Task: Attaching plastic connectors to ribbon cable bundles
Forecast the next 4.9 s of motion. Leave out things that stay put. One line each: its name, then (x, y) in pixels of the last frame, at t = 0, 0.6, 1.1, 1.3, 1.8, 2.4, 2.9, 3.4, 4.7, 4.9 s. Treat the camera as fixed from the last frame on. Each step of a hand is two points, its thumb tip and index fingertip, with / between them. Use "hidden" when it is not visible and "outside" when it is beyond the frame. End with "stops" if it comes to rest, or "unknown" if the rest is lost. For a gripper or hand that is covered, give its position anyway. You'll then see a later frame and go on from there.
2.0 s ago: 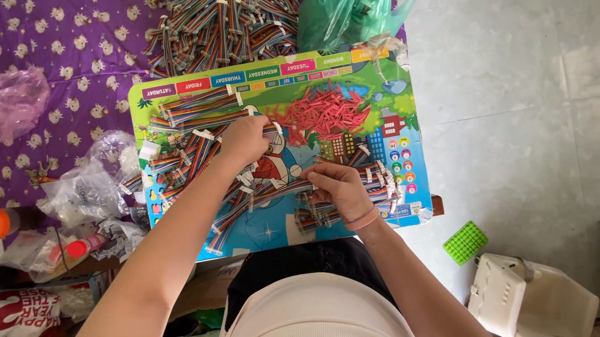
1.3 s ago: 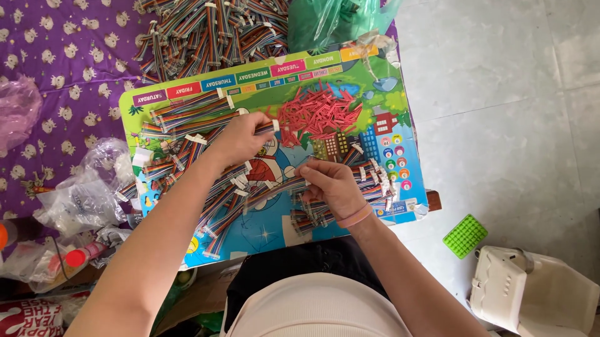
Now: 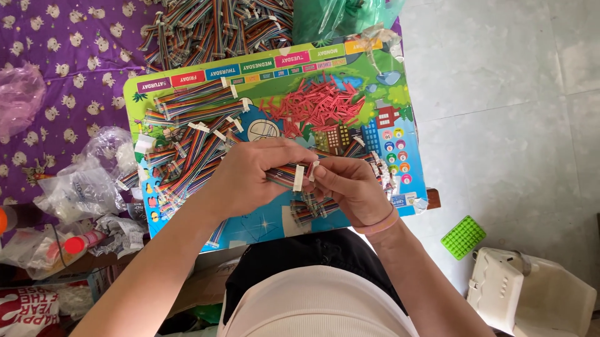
rainbow ribbon cable with wide white connector: (278, 174) (274, 176) (276, 179) (268, 169) (274, 173) (275, 181) (274, 181) (276, 182) (249, 194) (251, 194)
rainbow ribbon cable: (268, 161) (270, 159) (271, 156) (304, 173) (303, 176) (303, 178) (303, 178) (303, 178) (341, 181) (337, 181)
left hand: (307, 176)/(319, 158) (309, 185)/(315, 160) (307, 217)/(316, 160) (294, 181)/(303, 161) (304, 183)/(308, 163) (303, 183)/(309, 160) (303, 189)/(308, 165) (301, 182)/(306, 161) (248, 197)/(250, 187) (251, 197)/(249, 190)
right hand: (316, 169)/(305, 167) (316, 173)/(305, 173) (317, 171)/(309, 174) (317, 173)/(310, 176) (309, 178)/(301, 179) (309, 176)/(302, 177) (311, 175)/(303, 177) (310, 174)/(303, 177) (378, 167)/(383, 175) (367, 154)/(367, 166)

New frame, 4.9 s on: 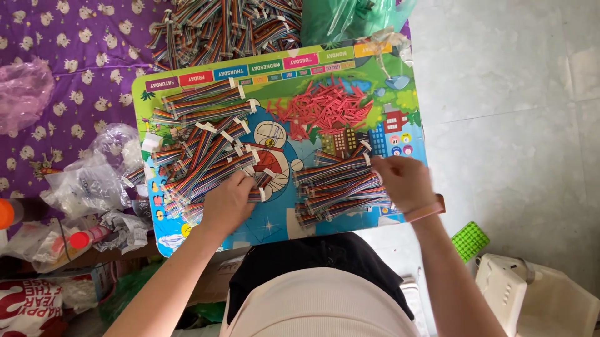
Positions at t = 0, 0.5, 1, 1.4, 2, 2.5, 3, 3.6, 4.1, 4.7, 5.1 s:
rainbow ribbon cable with wide white connector: (254, 195) (264, 183) (264, 184) (337, 130) (330, 118) (316, 164) (309, 178) (300, 183) (300, 186) (299, 188) (297, 183)
rainbow ribbon cable: hidden hidden hidden (282, 209) (304, 181) (288, 160) (276, 164) (282, 158) (284, 161) (286, 164) (288, 166)
left hand: (255, 198)/(253, 190) (264, 186)/(260, 174) (273, 185)/(266, 183) (337, 133)/(334, 133) (335, 126)/(334, 119) (328, 163)/(344, 149) (324, 185)/(341, 162) (329, 185)/(341, 167) (332, 187)/(342, 168) (325, 224)/(342, 173) (326, 192)/(336, 175)
right hand: (372, 158)/(372, 170) (297, 177)/(291, 173) (292, 174)/(291, 152) (312, 187)/(309, 183) (344, 171)/(337, 164) (339, 158)/(335, 156) (342, 178)/(344, 142) (338, 176)/(327, 170) (336, 180)/(325, 177) (338, 186)/(329, 186) (331, 191)/(323, 190)

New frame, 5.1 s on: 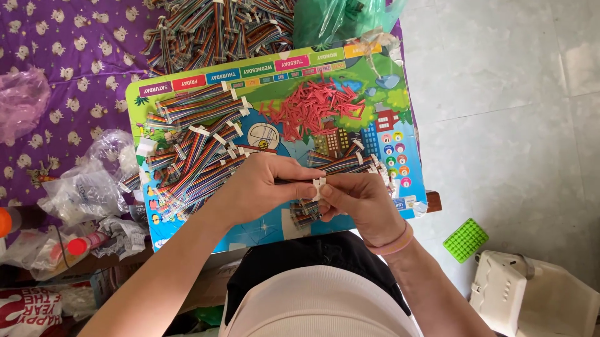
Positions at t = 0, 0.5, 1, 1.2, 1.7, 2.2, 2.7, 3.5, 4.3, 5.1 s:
rainbow ribbon cable with wide white connector: (286, 182) (235, 202) (265, 221) (273, 174) (274, 125) (279, 134) (286, 164) (273, 180) (276, 182) (265, 178)
rainbow ribbon cable: (277, 165) (342, 188) (340, 181) hidden hidden hidden hidden hidden hidden hidden
rainbow ribbon cable: hidden hidden (275, 206) (280, 211) (280, 200) (273, 177) (285, 169) (258, 158) (270, 161) (262, 161)
left hand: (315, 189)/(324, 173) (245, 209)/(237, 206) (265, 229)/(266, 211) (281, 181)/(283, 175) (279, 134)/(274, 135) (301, 143)/(301, 142) (302, 161)/(315, 144) (304, 178)/(312, 157) (309, 185)/(317, 159) (298, 176)/(309, 164)
right hand: (320, 189)/(313, 188) (375, 174)/(373, 178) (297, 195)/(295, 182) (314, 192)/(310, 186) (314, 180)/(309, 174) (303, 153)/(301, 151) (312, 157)/(306, 152) (308, 172)/(303, 168) (311, 176)/(305, 176) (307, 188)/(297, 186)

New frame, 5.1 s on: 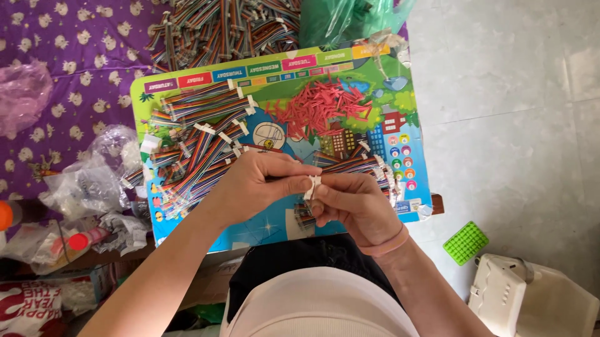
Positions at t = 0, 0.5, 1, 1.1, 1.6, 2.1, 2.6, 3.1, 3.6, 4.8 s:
rainbow ribbon cable with wide white connector: (277, 179) (277, 178) (231, 163) (214, 178) (232, 204) (246, 161) (298, 178) (294, 189) (298, 195) (292, 190)
rainbow ribbon cable: (272, 161) (272, 164) (303, 189) (341, 195) (337, 192) hidden hidden hidden hidden hidden
rainbow ribbon cable: hidden hidden hidden hidden hidden (280, 211) (284, 158) (281, 168) (287, 174) (297, 186)
left hand: (310, 178)/(321, 166) (307, 185)/(313, 167) (265, 177)/(262, 156) (233, 186)/(230, 179) (238, 212)/(233, 204) (297, 162)/(299, 153) (309, 183)/(326, 169) (307, 197)/(321, 175) (322, 198)/(334, 180) (320, 201)/(327, 181)
right hand: (317, 189)/(306, 187) (316, 186)/(310, 181) (350, 181)/(341, 180) (377, 182)/(372, 184) (365, 166)/(354, 164) (315, 196)/(311, 191) (321, 177)/(320, 172) (324, 189)/(320, 168) (329, 188)/(319, 183) (322, 199)/(314, 195)

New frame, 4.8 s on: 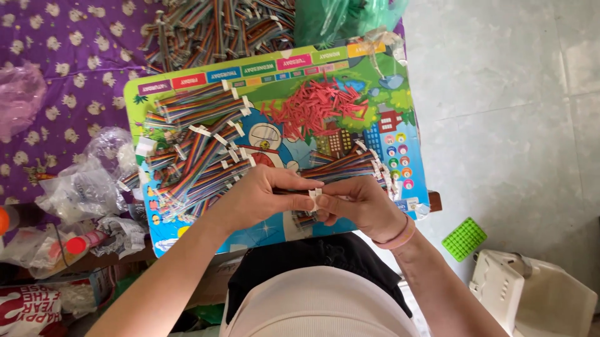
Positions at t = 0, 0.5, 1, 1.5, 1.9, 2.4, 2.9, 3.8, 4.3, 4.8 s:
rainbow ribbon cable with wide white connector: (286, 192) (216, 183) (275, 188) (276, 123) (278, 125) (277, 125) (282, 150) (283, 191) (283, 201) (282, 209)
rainbow ribbon cable: (292, 187) (338, 175) (327, 167) hidden hidden hidden hidden hidden hidden hidden
rainbow ribbon cable: hidden hidden (301, 185) (282, 188) (284, 183) (283, 183) (275, 184) (264, 165) (265, 171) (297, 198)
left hand: (314, 203)/(321, 182) (223, 190)/(218, 181) (284, 194)/(290, 192) (282, 130)/(274, 138) (279, 133)/(273, 133) (278, 135)/(269, 130) (303, 158)/(311, 151) (311, 195)/(317, 173) (300, 207)/(313, 184) (302, 211)/(314, 190)
right hand: (318, 200)/(309, 197) (378, 167)/(385, 181) (320, 180)/(313, 178) (317, 179)/(316, 167) (311, 171)/(310, 165) (311, 171)/(310, 165) (306, 168)/(305, 163) (315, 181)/(306, 182) (316, 192)/(315, 174) (314, 202)/(308, 208)

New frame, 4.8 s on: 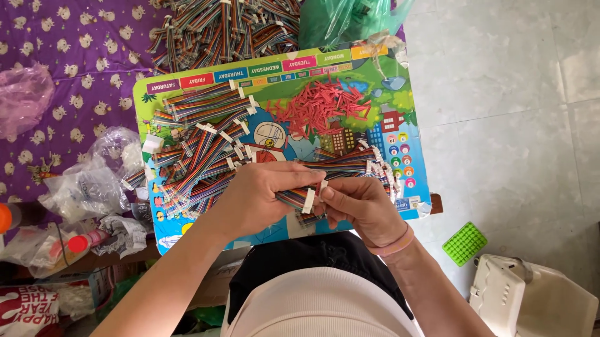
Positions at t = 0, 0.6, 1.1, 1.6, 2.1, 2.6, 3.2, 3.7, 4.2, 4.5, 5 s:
rainbow ribbon cable with wide white connector: (291, 197) (292, 200) (293, 196) (282, 193) (285, 191) (283, 195) (277, 190) (283, 193) (282, 191) (282, 187) (280, 196)
rainbow ribbon cable: (305, 187) (307, 191) (305, 190) (291, 188) (306, 188) (306, 187) (307, 190) (294, 192) (294, 190) (294, 192) (305, 192)
left hand: (310, 198)/(322, 179) (315, 199)/(326, 179) (319, 198)/(328, 175) (311, 216)/(322, 171) (317, 193)/(323, 177) (318, 194)/(322, 176) (306, 202)/(318, 175) (314, 199)/(316, 180) (313, 193)/(314, 174) (311, 202)/(310, 172) (312, 204)/(311, 180)
right hand: (321, 191)/(315, 198) (326, 187)/(317, 194) (325, 187)/(316, 195) (325, 186)/(317, 193) (320, 187)/(314, 195) (321, 187)/(314, 195) (323, 191)/(316, 196) (315, 195)/(309, 194) (316, 192)/(310, 191) (322, 189)/(313, 192) (310, 193)/(305, 209)

